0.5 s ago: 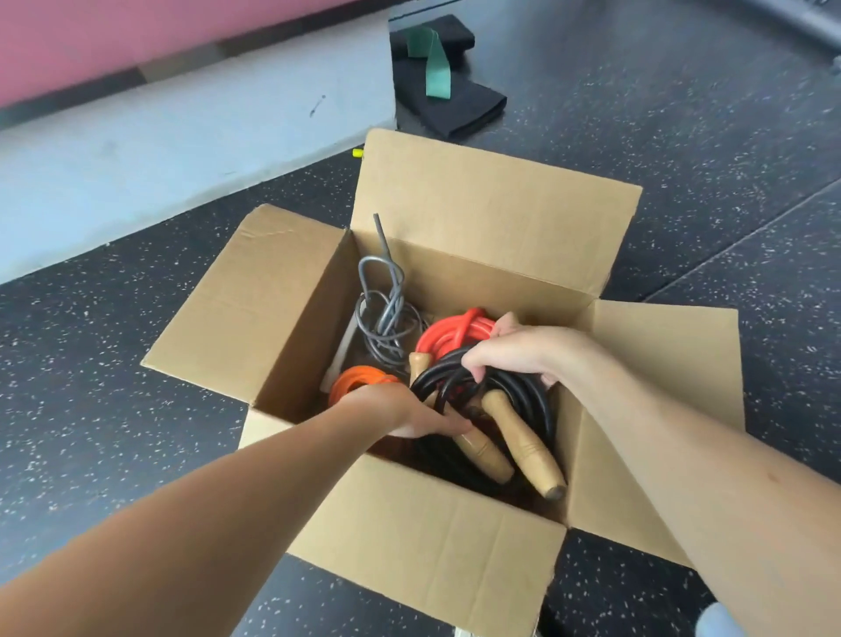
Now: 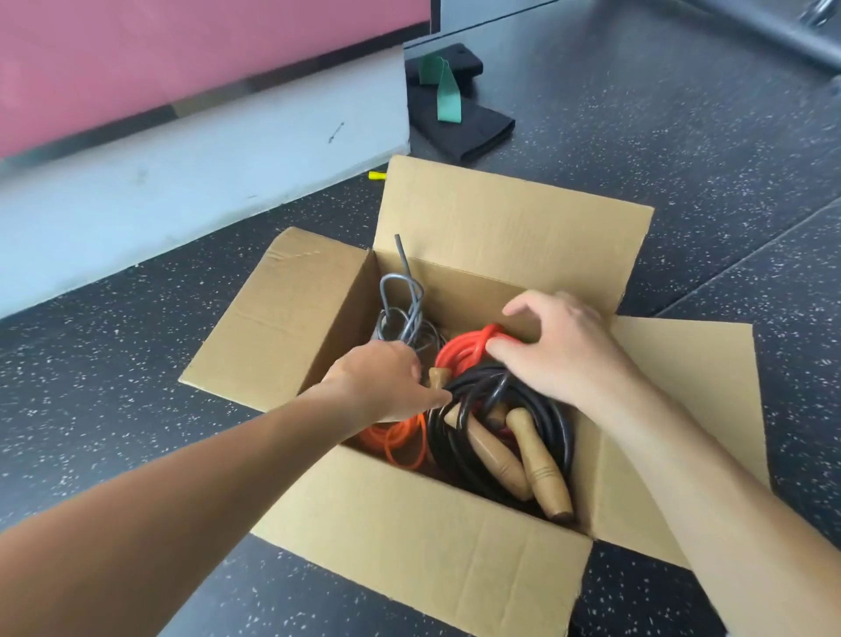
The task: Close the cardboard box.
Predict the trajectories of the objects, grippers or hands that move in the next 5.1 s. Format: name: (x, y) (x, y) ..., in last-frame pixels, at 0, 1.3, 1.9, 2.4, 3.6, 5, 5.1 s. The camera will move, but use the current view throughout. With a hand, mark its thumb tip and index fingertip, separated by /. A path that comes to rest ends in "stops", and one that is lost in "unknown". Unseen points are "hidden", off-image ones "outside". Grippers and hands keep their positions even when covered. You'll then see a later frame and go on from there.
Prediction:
brown cardboard box: (457, 394) (453, 418) (388, 437) (184, 614) (147, 631) (171, 560) (179, 556)
left hand: (453, 387)/(415, 385) (374, 356)/(429, 307) (221, 376)/(292, 318) outside outside outside (42, 621)/outside
right hand: (498, 327)/(507, 303) (559, 450)/(528, 376) (445, 410)/(412, 349) (201, 512)/(179, 489) (121, 462)/(131, 446) (269, 614)/(271, 393) (273, 607)/(273, 382)

